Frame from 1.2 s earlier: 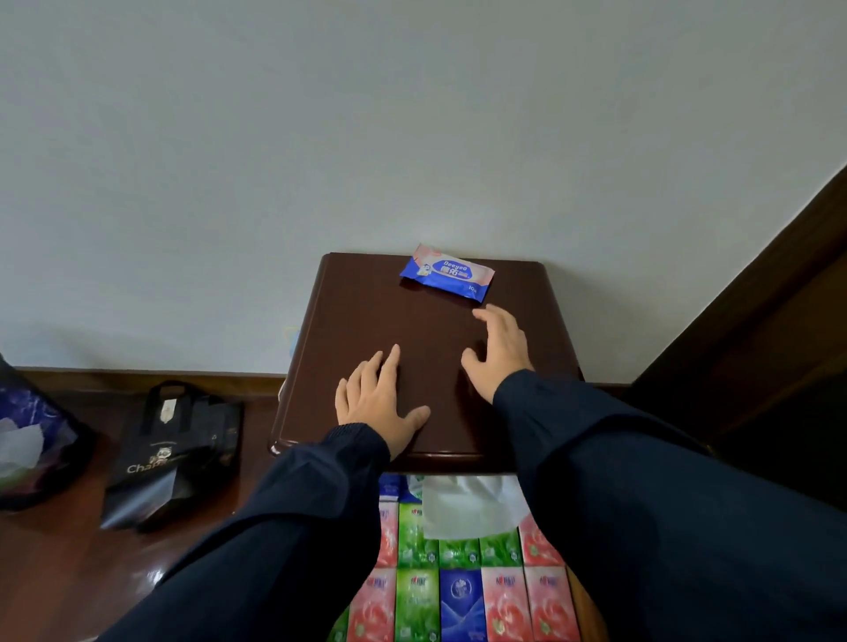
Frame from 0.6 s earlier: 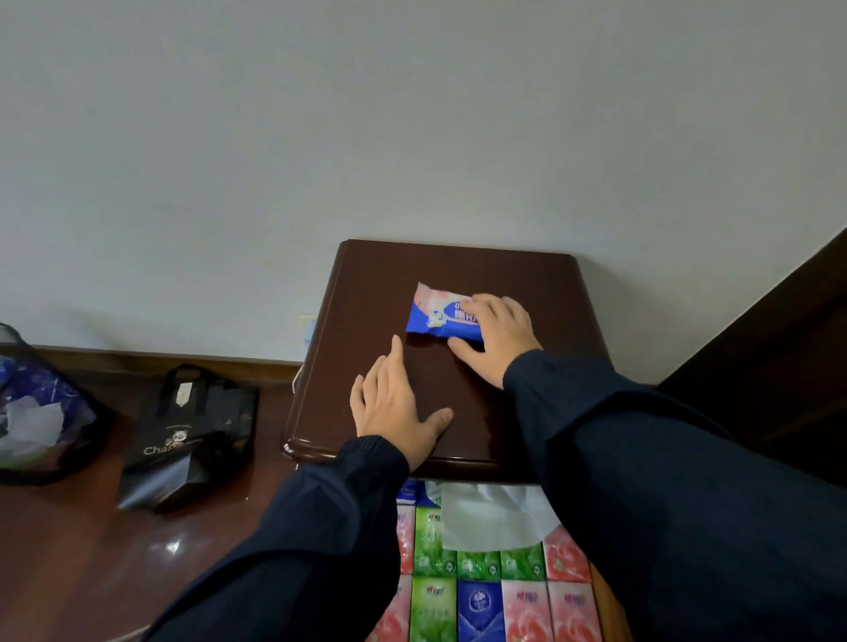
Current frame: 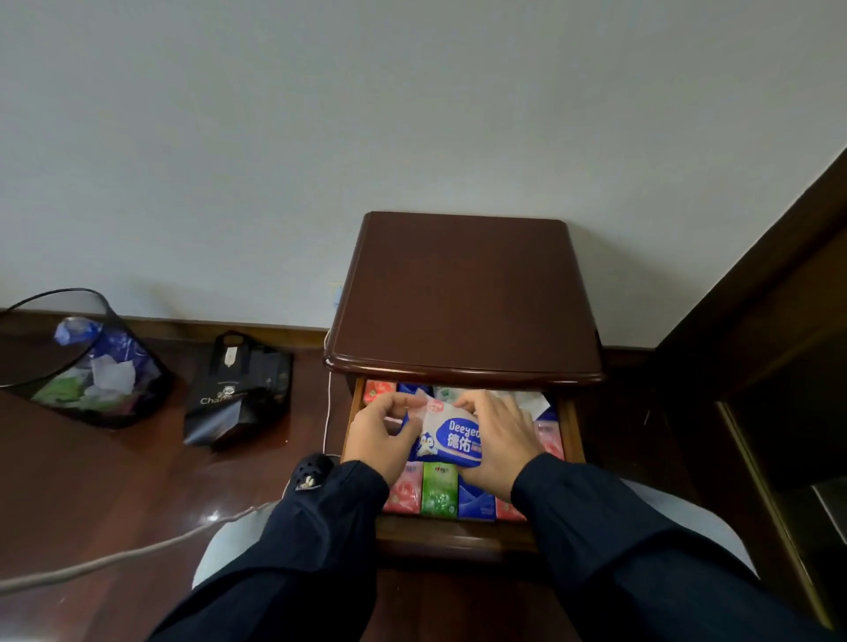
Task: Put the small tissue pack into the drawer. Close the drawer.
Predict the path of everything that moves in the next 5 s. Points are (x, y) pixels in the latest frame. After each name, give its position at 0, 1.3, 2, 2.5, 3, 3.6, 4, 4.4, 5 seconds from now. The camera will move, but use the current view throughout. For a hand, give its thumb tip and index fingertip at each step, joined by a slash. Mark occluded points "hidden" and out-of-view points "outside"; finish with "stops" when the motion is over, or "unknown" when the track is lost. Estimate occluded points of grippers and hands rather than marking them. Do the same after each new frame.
blue and pink wipes pack: (447, 434) (415, 474) (415, 474) hidden hidden hidden hidden hidden hidden
wooden drawer full of colorful tissue packs: (454, 479) (463, 465) (461, 424) (462, 400) (463, 386) hidden hidden hidden hidden
wooden drawer with gold tissue box and packs: hidden hidden (461, 504) (461, 504) (461, 504) (461, 504) (455, 474) (457, 471) (454, 450)
left hand: (417, 416)/(420, 405) (427, 566)/(415, 534) (428, 484)/(416, 473) (416, 475)/(420, 423) (420, 455)/(425, 390) (442, 507)/(433, 449) (429, 564)/(439, 531) (434, 561)/(439, 538) (433, 522)/(433, 507)
right hand: (447, 469)/(456, 410) (503, 572)/(514, 551) (512, 495)/(520, 490) (512, 486)/(506, 430) (507, 453)/(504, 399) (471, 508)/(478, 461) (493, 576)/(488, 550) (496, 564)/(488, 549) (492, 532)/(489, 515)

